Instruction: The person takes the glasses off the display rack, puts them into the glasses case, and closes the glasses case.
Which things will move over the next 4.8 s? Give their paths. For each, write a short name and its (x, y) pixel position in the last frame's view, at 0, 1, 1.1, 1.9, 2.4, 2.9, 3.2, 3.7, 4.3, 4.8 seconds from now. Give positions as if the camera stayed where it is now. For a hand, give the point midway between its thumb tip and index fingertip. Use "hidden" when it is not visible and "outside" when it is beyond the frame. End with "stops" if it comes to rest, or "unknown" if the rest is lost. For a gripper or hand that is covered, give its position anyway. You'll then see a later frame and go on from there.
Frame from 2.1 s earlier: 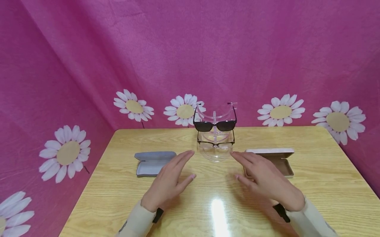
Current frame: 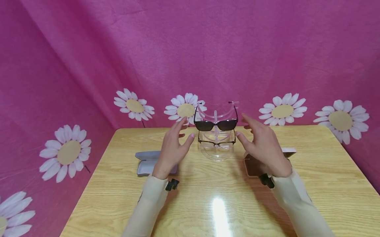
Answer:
black sunglasses: (216, 124) (216, 124) (216, 124) (216, 124) (216, 124) (216, 126) (216, 128) (216, 132) (216, 137) (217, 145)
left hand: (194, 125) (196, 118) (196, 118) (198, 119) (199, 118) (198, 119) (200, 121) (201, 122) (199, 126) (199, 134)
right hand: (239, 124) (237, 116) (237, 116) (233, 117) (234, 116) (234, 117) (236, 117) (234, 121) (235, 124) (238, 133)

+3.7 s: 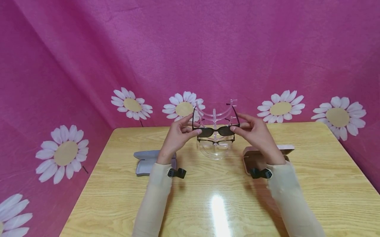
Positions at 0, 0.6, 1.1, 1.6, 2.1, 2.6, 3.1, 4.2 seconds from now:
black sunglasses: (216, 130) (215, 135) (217, 143) (216, 152) (216, 157) (216, 160) stops
left hand: (199, 121) (198, 125) (198, 133) (196, 141) (196, 147) stops
right hand: (233, 120) (234, 123) (237, 131) (236, 137) (236, 144) (235, 147) (234, 149) (232, 157)

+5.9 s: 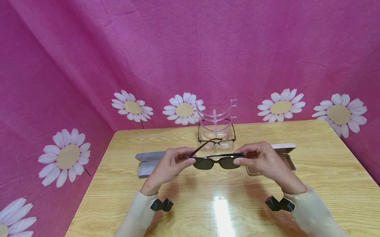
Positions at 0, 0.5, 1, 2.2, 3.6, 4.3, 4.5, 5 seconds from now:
black sunglasses: (216, 161) (217, 161) (218, 163) (227, 165) (258, 164) (266, 162) (268, 163) (270, 162)
left hand: (199, 154) (200, 156) (200, 160) (209, 163) (237, 161) (246, 158) (248, 159) (250, 160)
right hand: (234, 157) (233, 156) (234, 156) (245, 155) (273, 157) (280, 153) (282, 153) (284, 154)

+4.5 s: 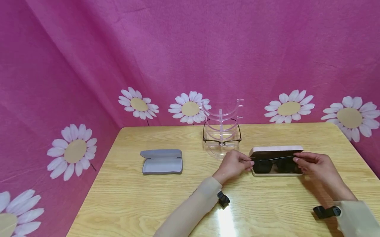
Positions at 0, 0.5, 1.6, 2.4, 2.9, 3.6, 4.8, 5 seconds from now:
left hand: (253, 161) (256, 161) (256, 161) (251, 156) (253, 149) (254, 151) (255, 159) (254, 158)
right hand: (289, 156) (291, 156) (291, 157) (294, 155) (297, 148) (296, 148) unknown

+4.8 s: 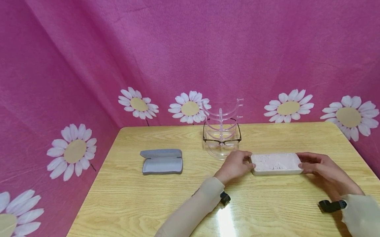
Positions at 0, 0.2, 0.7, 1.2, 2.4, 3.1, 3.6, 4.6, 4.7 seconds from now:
left hand: (255, 158) (254, 158) (253, 157) (251, 155) (228, 146) (211, 137) (206, 135) stops

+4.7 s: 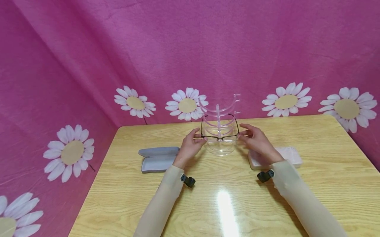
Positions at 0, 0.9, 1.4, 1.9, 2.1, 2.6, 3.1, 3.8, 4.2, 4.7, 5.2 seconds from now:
thin-framed clear eyeglasses: (220, 139) (220, 140) (222, 143) (222, 147) (221, 150) (224, 158) (223, 163) stops
left hand: (205, 132) (206, 132) (207, 132) (206, 137) (205, 139) (206, 147) (204, 151) (204, 153) (204, 152) (204, 154) (207, 161)
right hand: (239, 130) (238, 132) (239, 134) (239, 137) (239, 138) (242, 146) (242, 149) (240, 155) (239, 160) stops

